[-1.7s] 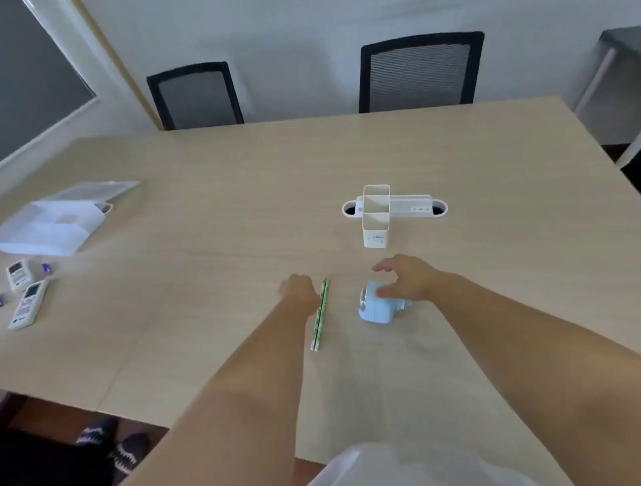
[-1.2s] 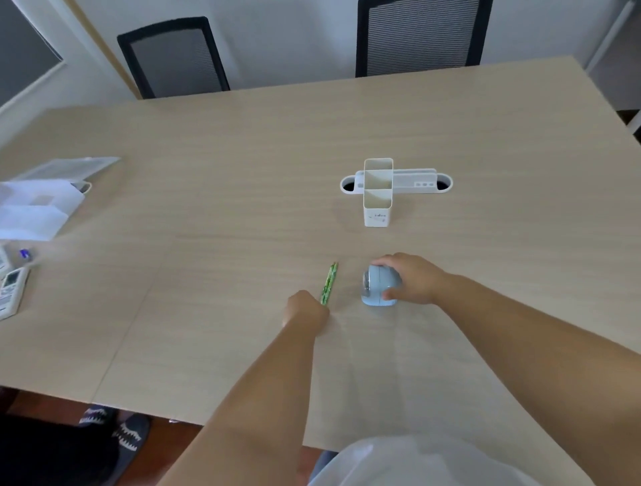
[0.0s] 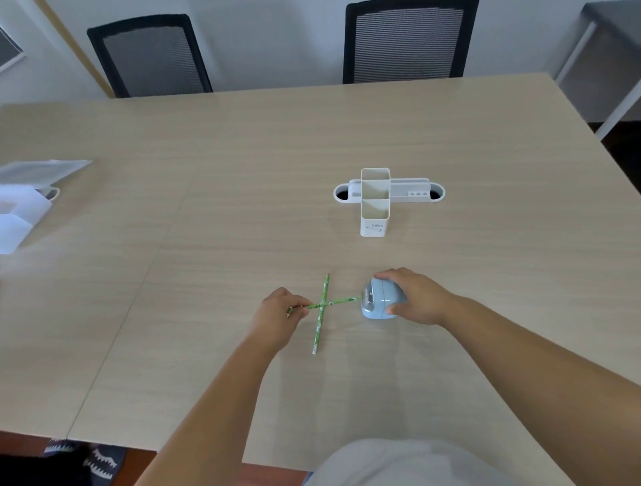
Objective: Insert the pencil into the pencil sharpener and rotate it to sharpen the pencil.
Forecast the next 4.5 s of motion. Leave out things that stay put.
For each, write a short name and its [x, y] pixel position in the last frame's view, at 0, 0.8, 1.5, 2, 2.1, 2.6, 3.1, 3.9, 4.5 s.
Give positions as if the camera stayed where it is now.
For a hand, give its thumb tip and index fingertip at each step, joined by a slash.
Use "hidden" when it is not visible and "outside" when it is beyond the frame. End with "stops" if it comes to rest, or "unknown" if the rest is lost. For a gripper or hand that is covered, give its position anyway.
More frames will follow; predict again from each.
green patterned pencil: [324, 305] [343, 299] [333, 295] stops
light blue crank pencil sharpener: [382, 299] [385, 299] [395, 299] stops
left hand: [305, 308]/[312, 304] [335, 298]/[340, 300] [393, 319]/[387, 281] stops
right hand: [388, 308]/[377, 274] [390, 310]/[379, 274] [414, 303]/[412, 300] [416, 330]/[421, 334] [419, 322]/[419, 326] [426, 313]/[427, 311] [429, 306]/[416, 305] [421, 276]/[422, 277] [422, 285]/[421, 286]

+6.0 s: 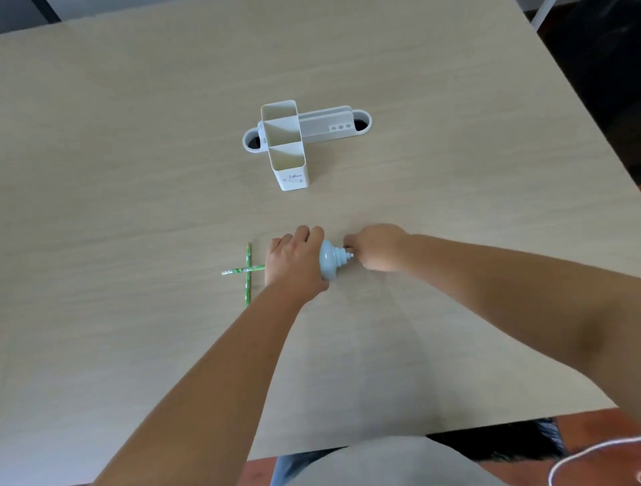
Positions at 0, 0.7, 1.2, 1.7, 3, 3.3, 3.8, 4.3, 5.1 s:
light blue crank pencil sharpener: [327, 260] [323, 258] [325, 260] [326, 260] [328, 260] [328, 260] [327, 259] [326, 261] [307, 263]
left hand: [323, 281]/[315, 243] [323, 282]/[313, 242] [325, 282]/[317, 243] [323, 282]/[315, 245] [324, 282]/[320, 243] [325, 282]/[319, 243] [327, 281]/[319, 242] [327, 292]/[325, 208] [263, 260]/[269, 257]
right hand: [352, 247]/[353, 249] [345, 234]/[360, 244] [351, 236]/[356, 243] [353, 276]/[358, 282] [348, 228]/[359, 239] [355, 272]/[357, 276] [355, 247]/[357, 252] [362, 276]/[364, 254] [294, 273]/[293, 245]

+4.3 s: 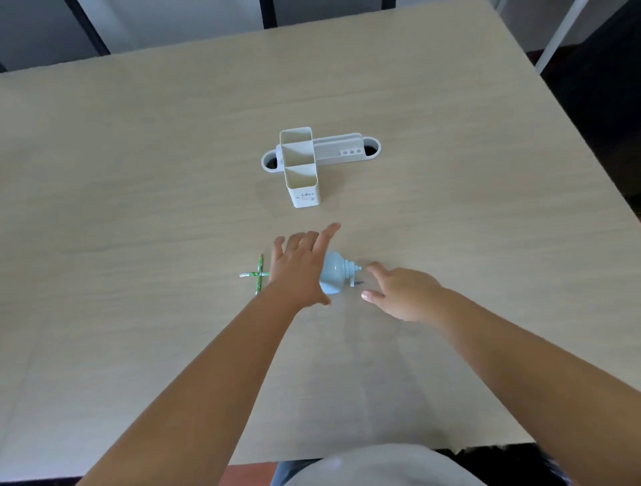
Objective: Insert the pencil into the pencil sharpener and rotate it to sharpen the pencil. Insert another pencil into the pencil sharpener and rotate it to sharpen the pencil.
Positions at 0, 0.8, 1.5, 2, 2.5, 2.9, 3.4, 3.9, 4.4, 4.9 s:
green patterned pencil: [264, 275] [277, 274] [232, 288] [232, 293] stops
green patterned pencil: [258, 286] [258, 286] [258, 286] [258, 286] [260, 296] [258, 285] [260, 292] [272, 279] [270, 272] [270, 272]
light blue crank pencil sharpener: [332, 273] [314, 274] [313, 272] [314, 273] [317, 276] [322, 273] [321, 274] [322, 274] [327, 273] [338, 271]
left hand: [331, 302]/[333, 223] [273, 269]/[279, 267] [233, 301]/[234, 297] [241, 301]/[237, 298] [263, 308]/[260, 303] [251, 297]/[256, 293] [248, 296]/[257, 291] [268, 279]/[277, 275] [297, 280]/[285, 247] [336, 294]/[328, 252]
right hand: [364, 289]/[368, 268] [302, 282]/[302, 257] [304, 283]/[304, 260] [302, 284]/[303, 258] [313, 296]/[303, 241] [321, 283]/[317, 244] [323, 284]/[316, 246] [322, 285]/[312, 248] [349, 296]/[356, 243] [359, 290]/[361, 291]

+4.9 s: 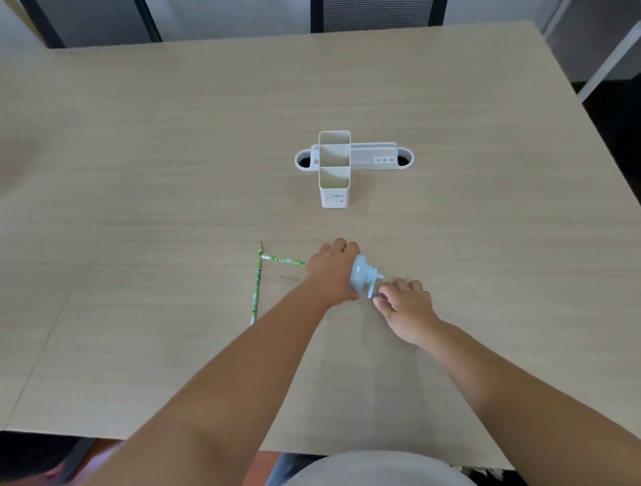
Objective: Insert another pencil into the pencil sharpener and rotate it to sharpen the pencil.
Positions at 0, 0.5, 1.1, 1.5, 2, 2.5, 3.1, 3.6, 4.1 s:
left hand: [355, 296]/[352, 255] [356, 296]/[352, 254] [357, 296]/[352, 255] [357, 295]/[351, 254] [359, 295]/[352, 254] [370, 297]/[353, 256] [362, 293]/[353, 257] stops
right hand: [378, 295]/[380, 297] [383, 274]/[384, 274] [380, 298]/[379, 293] [388, 284]/[380, 282] [387, 289]/[384, 292] [382, 251]/[387, 260] [389, 260]/[384, 260] [385, 266]/[390, 272] [386, 271]/[388, 274]

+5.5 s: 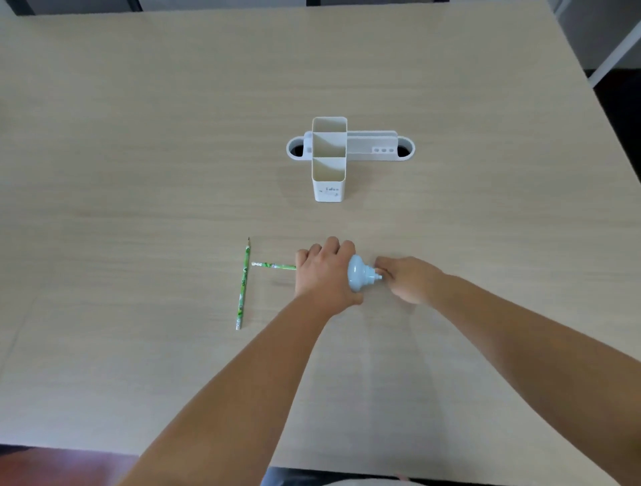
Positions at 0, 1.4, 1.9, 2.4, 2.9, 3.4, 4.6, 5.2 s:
green patterned pencil: [286, 268] [286, 268] [286, 268] [286, 268] [286, 268] [286, 268] [299, 268] [225, 254]
light blue crank pencil sharpener: [356, 273] [360, 274] [361, 272] [358, 273] [357, 274] [355, 270] [335, 274] [330, 276]
left hand: [357, 294]/[347, 259] [363, 297]/[351, 259] [362, 295]/[351, 259] [359, 295]/[350, 258] [360, 296]/[350, 260] [358, 295]/[347, 258] [288, 268]/[294, 269] [203, 265]/[209, 260]
right hand: [379, 268]/[380, 275] [385, 247]/[392, 260] [385, 254]/[390, 264] [383, 244]/[392, 259] [375, 294]/[375, 297] [382, 270]/[381, 274] [323, 289]/[322, 252] [322, 287]/[318, 253]

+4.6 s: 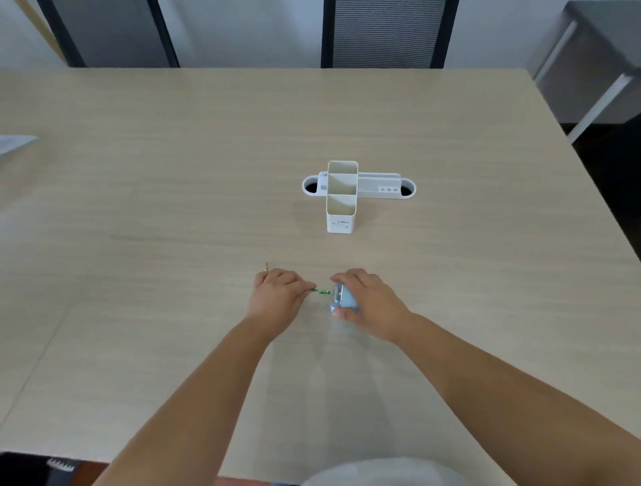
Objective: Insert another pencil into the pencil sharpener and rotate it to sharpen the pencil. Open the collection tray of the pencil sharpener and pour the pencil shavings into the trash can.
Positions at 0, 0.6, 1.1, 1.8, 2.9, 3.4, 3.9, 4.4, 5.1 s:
green patterned pencil: [314, 291] [247, 276] [252, 299] [259, 302] stops
translucent blue shavings tray: hidden hidden hidden hidden [374, 314] [380, 312] [418, 316] [427, 337] [424, 339]
left hand: [304, 291]/[309, 292] [226, 286]/[232, 282] [249, 315]/[249, 309] [262, 313]/[260, 301] [361, 315]/[366, 284] stops
right hand: [336, 311]/[335, 277] [335, 309]/[332, 278] [335, 311]/[331, 280] [333, 311]/[330, 280] [365, 325]/[360, 299] [364, 323]/[365, 295] [422, 343]/[434, 312] [428, 361]/[442, 331] [436, 349]/[442, 335]

